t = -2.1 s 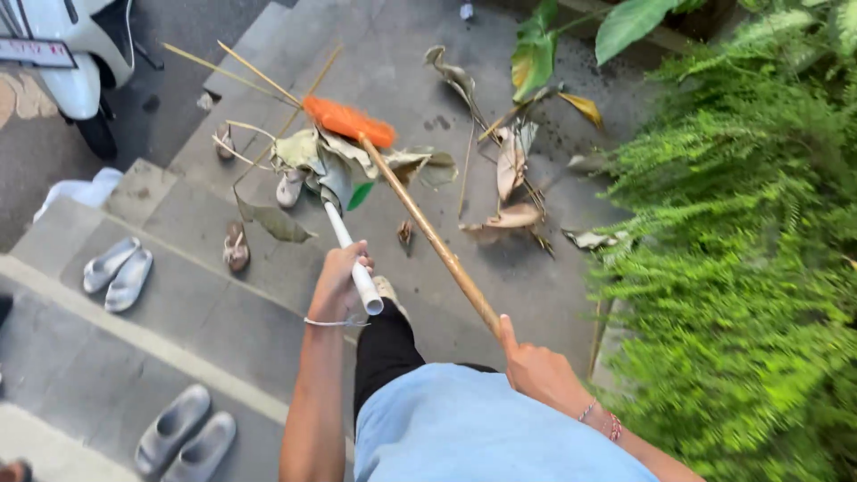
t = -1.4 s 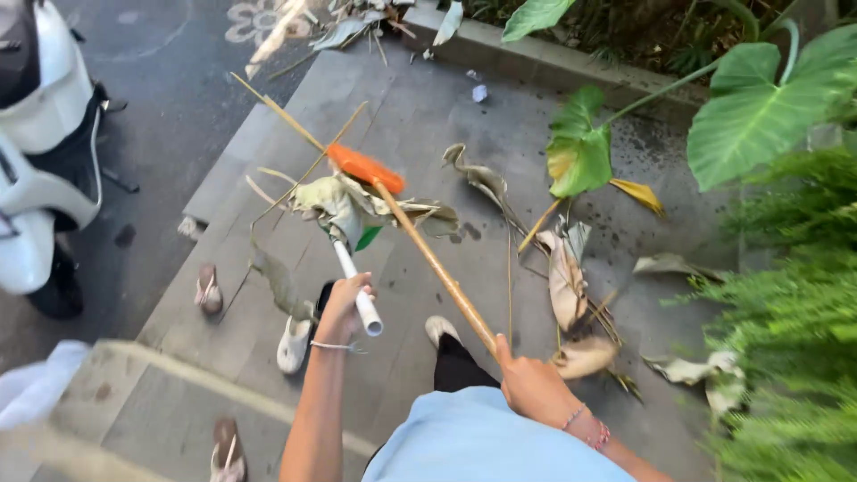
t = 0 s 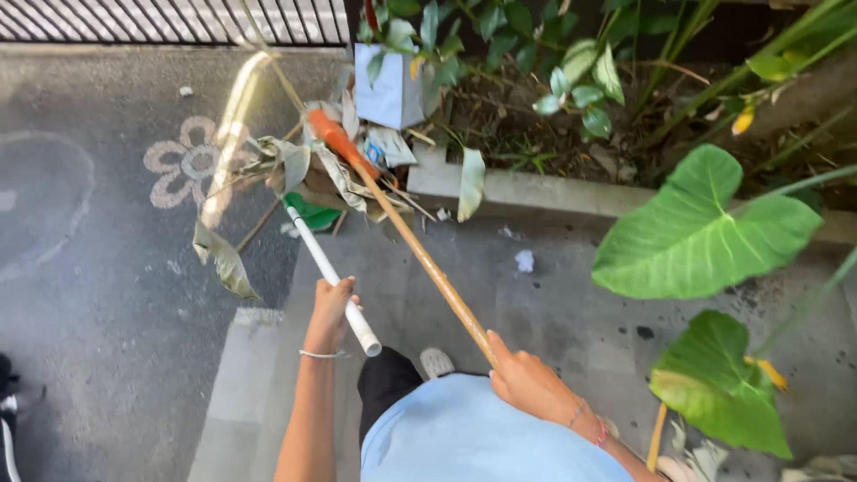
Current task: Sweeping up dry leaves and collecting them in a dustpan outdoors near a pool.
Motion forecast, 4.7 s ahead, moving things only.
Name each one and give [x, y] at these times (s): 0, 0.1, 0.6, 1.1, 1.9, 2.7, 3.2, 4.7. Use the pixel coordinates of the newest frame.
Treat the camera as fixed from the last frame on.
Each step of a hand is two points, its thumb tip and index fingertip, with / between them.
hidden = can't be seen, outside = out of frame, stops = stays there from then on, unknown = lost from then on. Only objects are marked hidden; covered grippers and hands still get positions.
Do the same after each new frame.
orange broom with wooden handle: [412, 244] [402, 213] [377, 148] [338, 135] [343, 138] [369, 189] [366, 175] [423, 243]
green dustpan with white handle: [308, 212] [303, 175] [317, 94] [309, 78] [308, 40] [302, 50] [332, 58] [365, 119]
bunch of dry leaves and stalks: [292, 167] [305, 144] [311, 129] stops
left hand: [351, 277]/[343, 281] [345, 248]/[335, 251] [340, 179]/[327, 169] [327, 169]/[314, 155] [314, 148]/[300, 135] [291, 150]/[280, 138] [292, 153]/[287, 144] [288, 162]/[282, 170]
right hand: [495, 376]/[495, 333] [467, 340]/[472, 302] [381, 258]/[408, 237] [333, 221]/[358, 208] [332, 211]/[356, 201] [358, 232]/[363, 231] [350, 235]/[373, 224] [388, 308]/[375, 298]

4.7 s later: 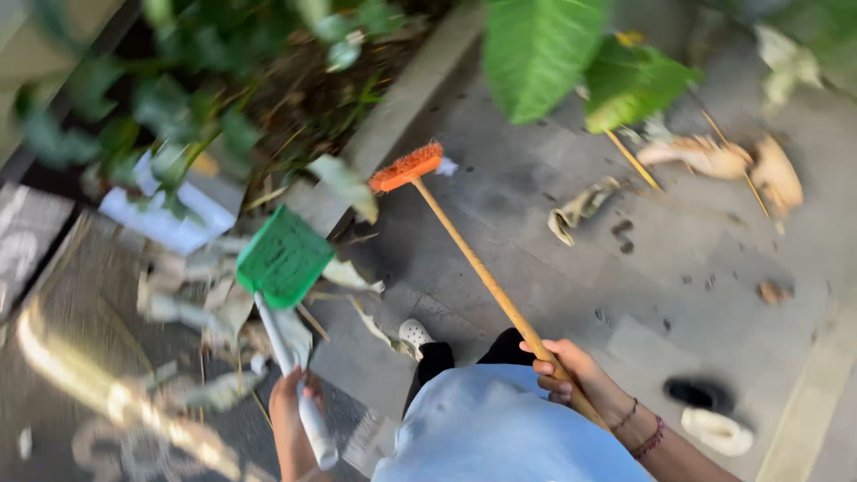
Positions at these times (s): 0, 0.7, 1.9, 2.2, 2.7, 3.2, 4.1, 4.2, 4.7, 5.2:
orange broom with wooden handle: [485, 273] [819, 393] outside outside outside outside outside outside outside outside
green dustpan with white handle: [283, 261] [655, 271] outside outside outside outside outside outside outside outside
left hand: [296, 370]/[302, 380] [583, 265]/[582, 271] outside outside outside outside outside outside outside outside
right hand: [547, 340]/[521, 346] [793, 436]/[778, 431] outside outside outside outside outside outside outside outside

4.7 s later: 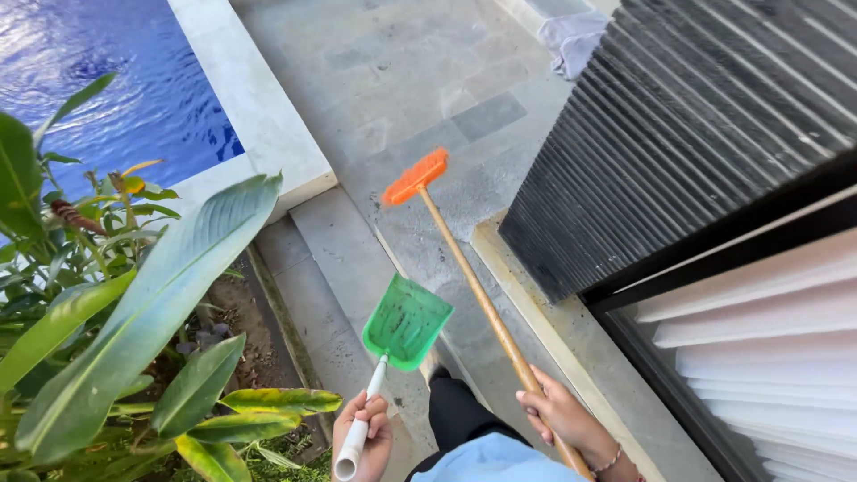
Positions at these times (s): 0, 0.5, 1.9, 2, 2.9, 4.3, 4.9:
orange broom with wooden handle: [485, 303] [433, 163] [405, 7] outside outside outside outside
green dustpan with white handle: [404, 324] [350, 157] outside outside outside outside outside
left hand: [361, 392]/[367, 397] [312, 198]/[318, 200] outside outside outside outside outside
right hand: [520, 397]/[513, 367] [449, 220]/[452, 211] [406, 42]/[416, 45] outside outside outside outside

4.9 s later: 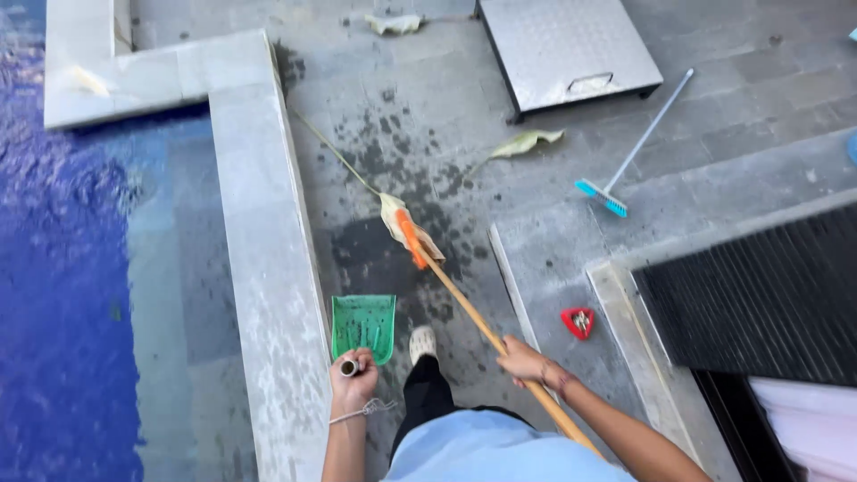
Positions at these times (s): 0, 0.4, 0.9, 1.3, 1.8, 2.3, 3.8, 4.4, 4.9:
orange broom with wooden handle: [475, 316] [502, 226] [482, 219] [454, 263] [457, 197] [479, 196] [530, 135] [471, 137] [464, 43]
green dustpan with white handle: [363, 328] [376, 249] [408, 211] [401, 215] [395, 216] [420, 175] [430, 126] [443, 114] [417, 33]
tan dry leaf with long stalk: [404, 228] [422, 169] [428, 156] [387, 186] [388, 221] [426, 187] [437, 134] [419, 125] [396, 45]
narrow greenish curled leaf: [525, 142] [525, 142] [525, 142] [525, 142] [525, 142] [525, 142] [476, 119] [417, 139] [401, 58]
left hand: [348, 353]/[344, 360] [368, 262]/[364, 262] [388, 220]/[384, 224] [375, 226]/[375, 226] [374, 238]/[381, 238] [410, 196]/[409, 200] [427, 146]/[425, 148] [421, 123]/[420, 125] [411, 50]/[413, 51]
right hand: [499, 361]/[502, 354] [520, 263]/[524, 257] [499, 242]/[500, 233] [513, 296]/[523, 308] [488, 220]/[484, 204] [537, 260]/[533, 245] [544, 167]/[546, 164] [507, 175]/[509, 165] [508, 87]/[509, 78]

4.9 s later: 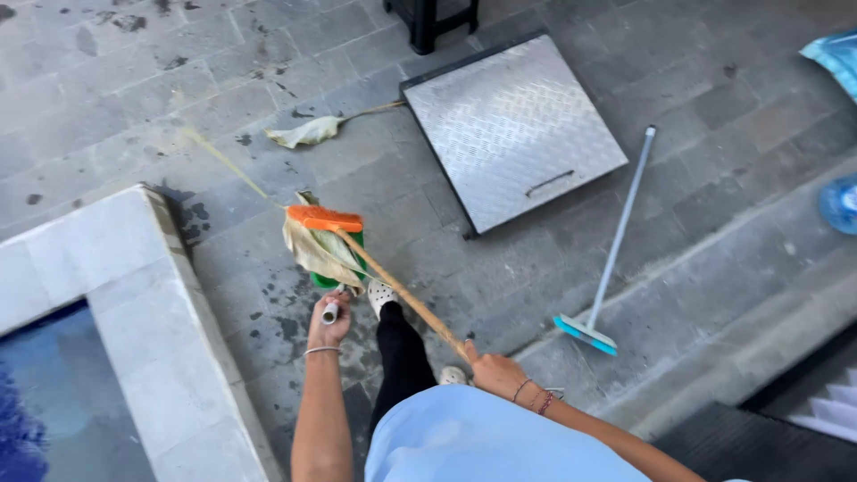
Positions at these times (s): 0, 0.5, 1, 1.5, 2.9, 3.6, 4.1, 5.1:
orange broom with wooden handle: [407, 297] [349, 201] [359, 103] [374, 120] [293, 47] [287, 59] [305, 118] [384, 142]
green dustpan with white handle: [340, 262] [299, 186] [282, 179] [300, 180] [220, 30] [216, 48] [250, 143] [242, 203]
tan dry leaf with long stalk: [316, 252] [296, 217] [279, 211] [287, 210] [236, 122] [221, 126] [191, 128] [191, 128]
narrow greenish curled leaf: [325, 230] [308, 197] [308, 179] [308, 179] [256, 66] [240, 73] [296, 145] [296, 145]
pale wilted leaf with brown stalk: [305, 133] [305, 133] [305, 133] [292, 130] [208, 68] [202, 85] [229, 175] [201, 196]
left hand: [337, 291]/[340, 291] [302, 201]/[299, 205] [291, 190]/[291, 190] [296, 187]/[299, 185] [288, 106]/[284, 110] [284, 104]/[284, 108] [303, 173]/[302, 177] [266, 234]/[266, 239]
right hand: [478, 376]/[475, 344] [423, 252]/[413, 227] [409, 127]/[404, 112] [395, 130]/[391, 124] [390, 78]/[376, 56] [384, 81]/[371, 62] [390, 118]/[377, 112] [415, 162]/[421, 161]

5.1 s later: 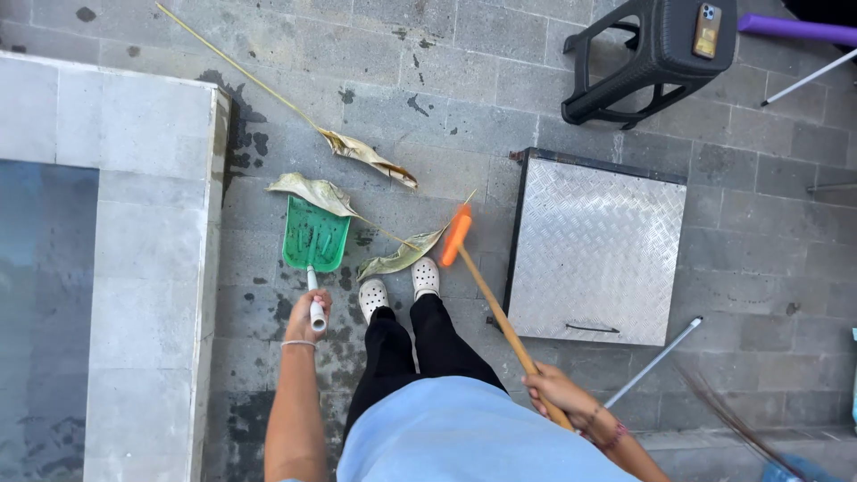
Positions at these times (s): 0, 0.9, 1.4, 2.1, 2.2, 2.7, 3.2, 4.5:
orange broom with wooden handle: [501, 319] [466, 316] [438, 258] [433, 134] [439, 172] [396, 214] stops
green dustpan with white handle: [316, 234] [310, 234] [288, 240] [326, 188] [325, 186] [322, 188] [310, 186] [346, 200]
tan dry leaf with long stalk: [367, 157] [367, 157] [367, 157] [367, 157] [261, 66] [268, 163] [268, 186] [305, 216]
narrow greenish curled leaf: [406, 253] [373, 229] [323, 170] [337, 111] [337, 111] [328, 141] [313, 105] [355, 187]
pale wilted leaf with brown stalk: [312, 193] [312, 193] [312, 193] [312, 193] [312, 193] [256, 221] [300, 254] [298, 284]
left hand: [322, 284]/[319, 287] [309, 283]/[307, 285] [303, 280]/[301, 284] [335, 211]/[333, 216] [333, 206]/[330, 211] [323, 209]/[326, 212] [344, 234]/[345, 240] [355, 227]/[352, 230]
right hand: [521, 377]/[526, 378] [498, 392]/[499, 393] [456, 296]/[458, 297] [452, 153]/[445, 132] [465, 186]/[447, 164] [498, 259]/[479, 234] [518, 253]/[504, 236] [500, 236]/[477, 214]

